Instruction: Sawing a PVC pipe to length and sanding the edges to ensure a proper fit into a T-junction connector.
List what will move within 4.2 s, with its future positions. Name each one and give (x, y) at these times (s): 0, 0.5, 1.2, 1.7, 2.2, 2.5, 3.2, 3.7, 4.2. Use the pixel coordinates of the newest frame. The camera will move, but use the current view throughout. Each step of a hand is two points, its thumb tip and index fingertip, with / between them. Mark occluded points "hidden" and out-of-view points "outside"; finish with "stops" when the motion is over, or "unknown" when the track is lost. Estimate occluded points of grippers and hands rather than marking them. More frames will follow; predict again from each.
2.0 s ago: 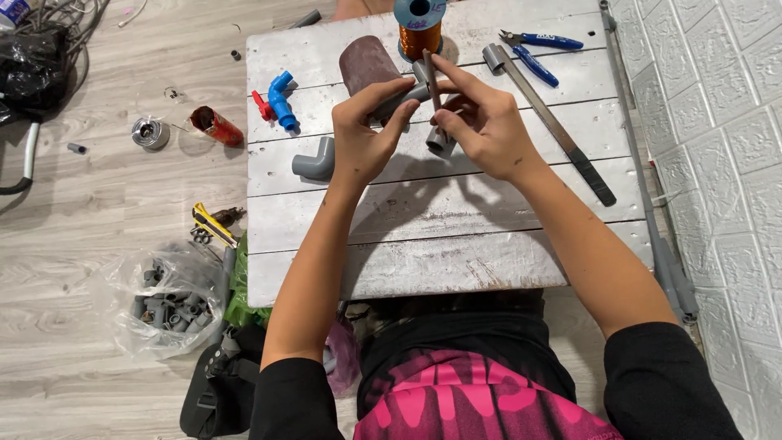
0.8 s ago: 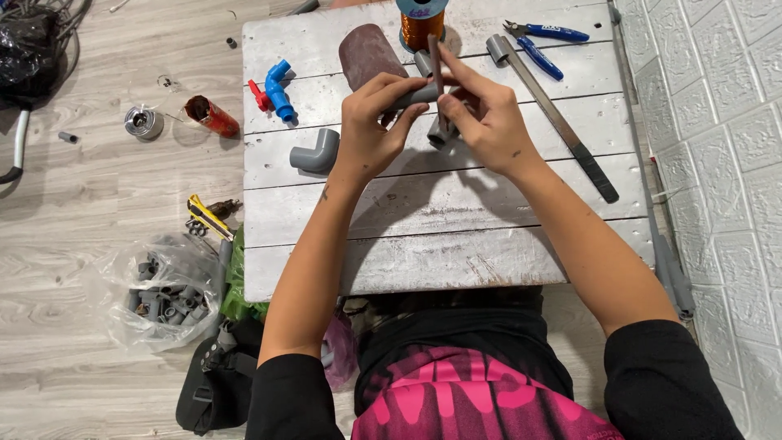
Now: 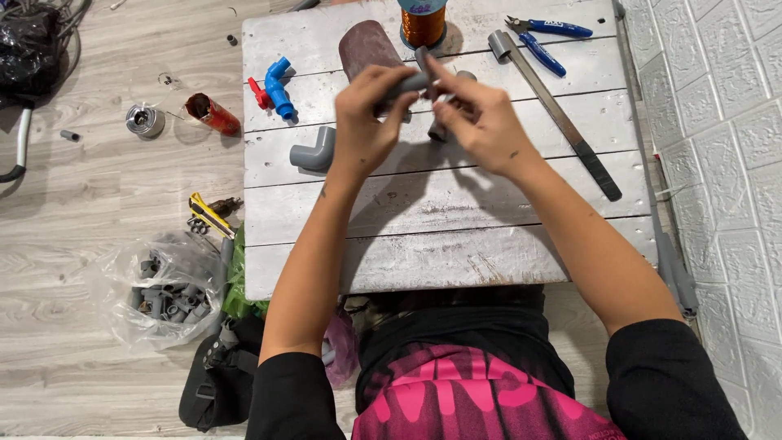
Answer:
short gray PVC pipe: (403, 86) (419, 105) (403, 85) (404, 88) (399, 86) (421, 121) (407, 97) (409, 98) (404, 92)
flat maroon sanding block: (431, 83) (444, 71) (432, 84) (430, 82) (428, 84) (449, 78) (429, 78) stops
left hand: (416, 95)/(416, 69) (436, 115)/(437, 90) (417, 94)/(417, 70) (415, 99)/(417, 73) (413, 94)/(412, 71) (441, 134)/(443, 113) (420, 98)/(423, 90) (422, 99)/(423, 94) (421, 99)/(416, 80)
right hand: (438, 109)/(425, 59) (449, 90)/(442, 42) (437, 108)/(422, 63) (435, 108)/(423, 60) (432, 107)/(419, 65) (452, 81)/(439, 41) (436, 116)/(431, 69) (436, 115)/(433, 72) (440, 108)/(429, 63)

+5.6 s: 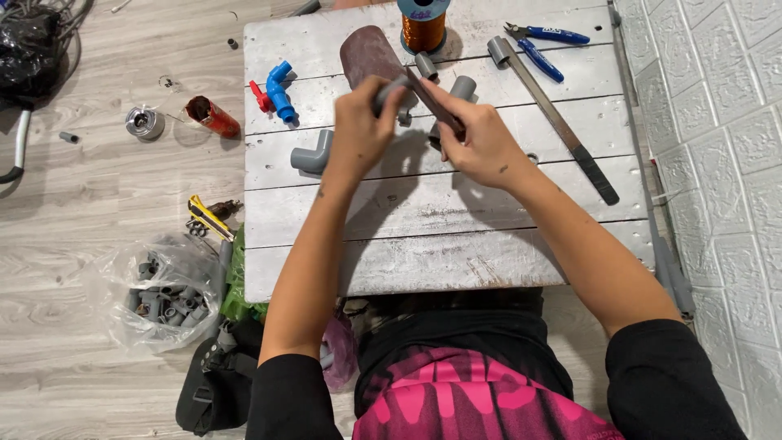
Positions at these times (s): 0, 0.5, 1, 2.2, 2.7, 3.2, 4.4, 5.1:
short gray PVC pipe: (386, 95) (405, 107) (444, 199) (402, 99) (392, 94) (381, 92) (398, 105) (396, 105)
flat maroon sanding block: (434, 104) (463, 71) (466, 72) (429, 85) (424, 97) (419, 106) (424, 98) (422, 100)
left hand: (404, 89)/(400, 93) (418, 102)/(431, 100) (449, 219)/(480, 198) (419, 99)/(413, 86) (409, 94)/(408, 79) (401, 87)/(398, 74) (418, 105)/(415, 93) (412, 110)/(411, 94)
right hand: (443, 131)/(417, 79) (472, 94)/(446, 48) (470, 95)/(439, 62) (443, 108)/(424, 60) (427, 124)/(417, 71) (422, 132)/(411, 81) (428, 126)/(422, 74) (424, 134)/(419, 72)

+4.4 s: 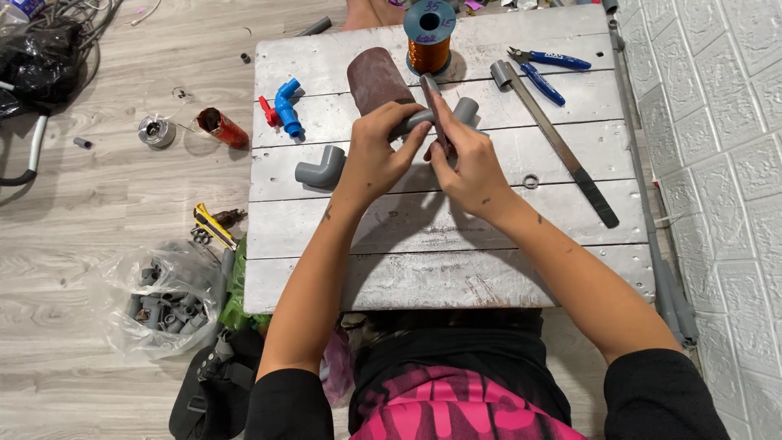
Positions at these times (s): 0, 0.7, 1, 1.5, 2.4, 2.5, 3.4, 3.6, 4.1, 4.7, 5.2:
short gray PVC pipe: (409, 122) (407, 122) (402, 120) (408, 126) (399, 119) (406, 124) (401, 122) (407, 129) (392, 118) (393, 114) (417, 138)
flat maroon sanding block: (435, 116) (433, 117) (431, 122) (433, 117) (427, 124) (430, 119) (427, 122) (430, 114) (423, 131) (422, 129) (430, 111)
left hand: (429, 123)/(427, 111) (423, 127)/(423, 112) (423, 118)/(421, 109) (424, 132)/(425, 115) (416, 122)/(415, 109) (421, 130)/(423, 114) (417, 127)/(416, 113) (422, 135)/(424, 120) (409, 122)/(409, 110) (408, 119)/(407, 106) (425, 146)/(435, 135)
right hand: (438, 143)/(434, 93) (434, 151)/(431, 91) (434, 151)/(427, 95) (435, 153)/(428, 93) (427, 159)/(425, 99) (432, 153)/(428, 91) (429, 159)/(425, 96) (432, 152)/(426, 88) (424, 163)/(419, 101) (422, 165)/(418, 102) (449, 137)/(430, 78)

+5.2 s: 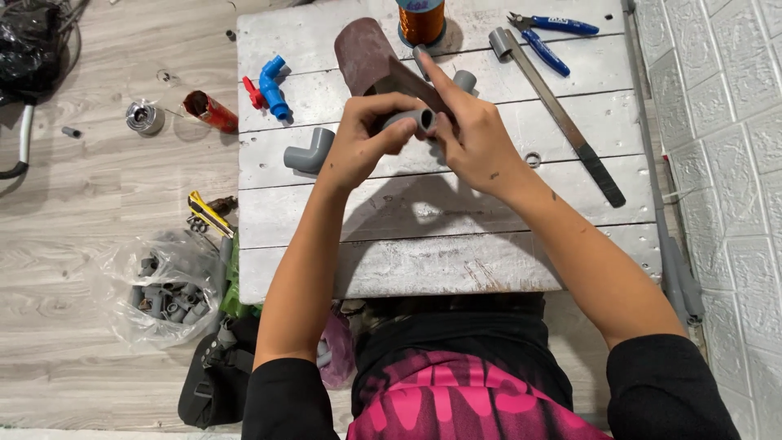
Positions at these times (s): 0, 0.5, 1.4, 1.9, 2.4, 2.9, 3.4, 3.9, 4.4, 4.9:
short gray PVC pipe: (408, 120) (426, 220) (418, 90) (411, 102) (414, 104) stops
flat maroon sanding block: (422, 90) (426, 85) (453, 46) (454, 75) (449, 96) (446, 101) (447, 102) stops
left hand: (416, 129)/(428, 116) (412, 242)/(457, 235) (420, 81)/(444, 89) (426, 110)/(423, 94) (431, 111)/(428, 92) (431, 112)/(430, 93) (430, 114)/(428, 93) (432, 116)/(432, 94) (426, 112)/(424, 92) (429, 112)/(432, 91)
right hand: (443, 118)/(420, 54) (454, 82)/(424, 71) (465, 81)/(459, 22) (452, 118)/(443, 60) (442, 116)/(444, 74) (440, 117)/(439, 78) (437, 119)/(438, 80) (436, 118)/(441, 83) (436, 117)/(439, 89) (434, 118)/(445, 86)

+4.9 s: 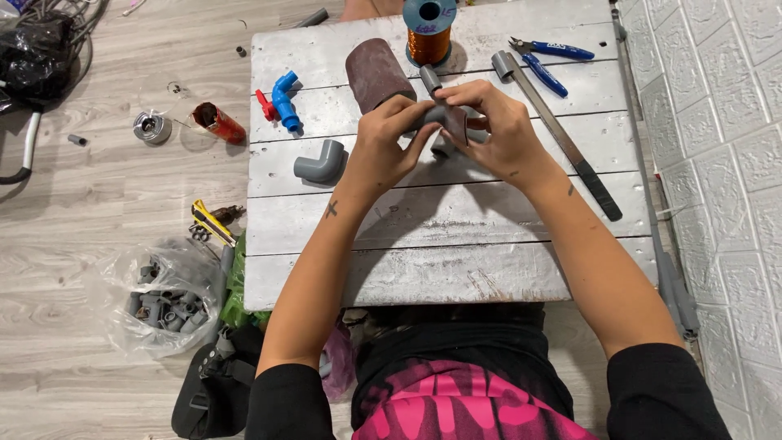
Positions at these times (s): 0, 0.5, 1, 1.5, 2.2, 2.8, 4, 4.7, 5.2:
short gray PVC pipe: (423, 119) (419, 115) (413, 114) (419, 116) (417, 117) (406, 121) (406, 105) (407, 103) (419, 129)
flat maroon sanding block: (453, 122) (453, 122) (451, 103) (444, 95) (447, 87) (433, 99) (430, 95) (432, 94) (438, 92)
left hand: (434, 126)/(437, 106) (429, 119)/(434, 101) (429, 115)/(432, 93) (437, 120)/(438, 98) (432, 124)/(433, 108) (429, 125)/(432, 117) (422, 111)/(419, 92) (423, 113)/(415, 90) (430, 134)/(434, 114)
right hand: (438, 132)/(450, 101) (439, 121)/(451, 99) (436, 125)/(448, 74) (440, 121)/(438, 75) (450, 115)/(445, 70) (445, 127)/(438, 95) (440, 123)/(428, 86) (439, 128)/(430, 85) (450, 120)/(438, 82)

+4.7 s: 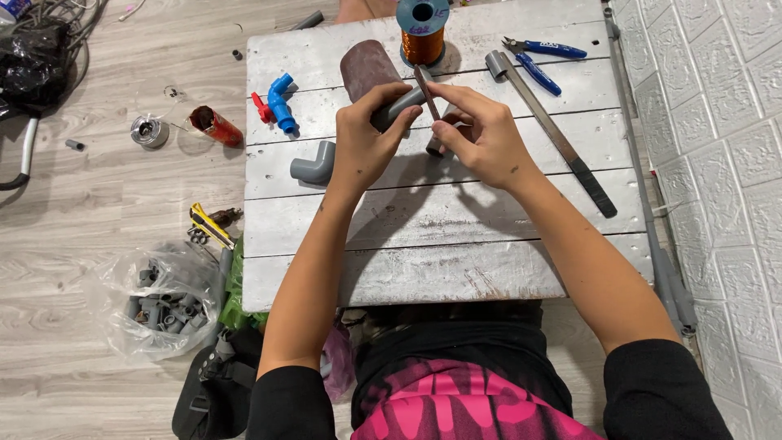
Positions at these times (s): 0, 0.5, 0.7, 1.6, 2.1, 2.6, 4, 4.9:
short gray PVC pipe: (402, 104) (415, 129) (414, 142) (386, 214) stops
flat maroon sanding block: (428, 94) (433, 92) (436, 89) (423, 177) (437, 178) (437, 178) (437, 178) (424, 175)
left hand: (419, 113)/(410, 91) (426, 134)/(430, 115) (429, 148)/(435, 133) (262, 100)/(335, 27) (297, 91)/(361, 32) (489, 132)/(580, 117) (441, 237)/(428, 198) (384, 226)/(392, 203)
right hand: (435, 128)/(426, 85) (446, 120)/(433, 82) (449, 117)/(439, 86) (432, 183)/(409, 154) (412, 183)/(402, 127) (481, 240)/(466, 131) (666, 269)/(590, 207) (430, 186)/(429, 172)

